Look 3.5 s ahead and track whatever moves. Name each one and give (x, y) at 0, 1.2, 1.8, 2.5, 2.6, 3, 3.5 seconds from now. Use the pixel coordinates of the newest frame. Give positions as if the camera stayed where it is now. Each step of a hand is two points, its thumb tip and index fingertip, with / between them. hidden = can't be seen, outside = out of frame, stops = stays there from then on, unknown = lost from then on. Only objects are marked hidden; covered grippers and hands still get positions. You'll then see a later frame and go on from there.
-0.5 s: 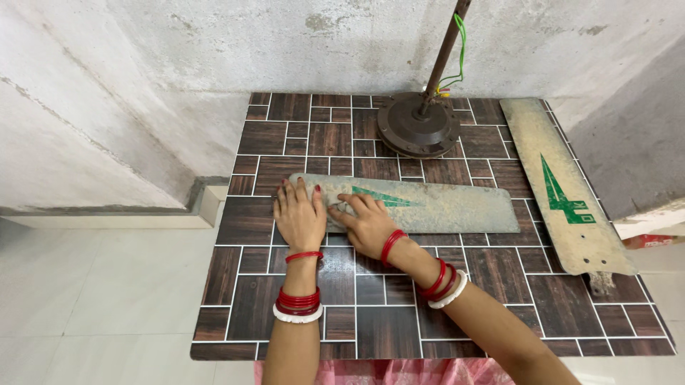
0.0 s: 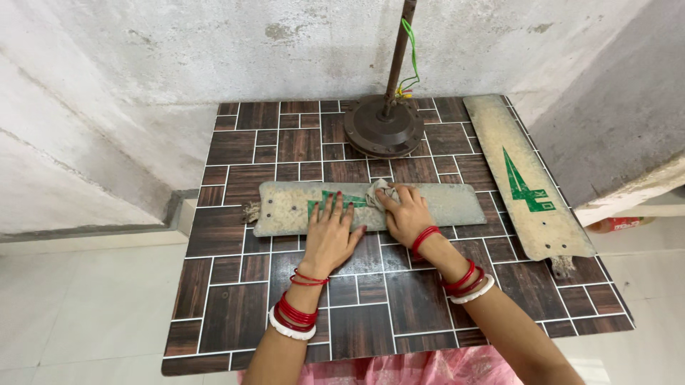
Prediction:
small grey cleaning cloth: (382, 194) (461, 190) (450, 191) (381, 204) (368, 201) (328, 210) (285, 210)
left hand: (362, 225)/(348, 203) (443, 229)/(441, 208) (411, 229)/(408, 210) (350, 232)/(348, 208) (346, 235)/(340, 209) (295, 210)/(287, 192) (218, 206)/(223, 194)
right hand: (387, 214)/(375, 193) (460, 212)/(458, 188) (454, 214)/(445, 192) (388, 223)/(380, 197) (376, 223)/(366, 198) (341, 230)/(325, 206) (299, 224)/(276, 210)

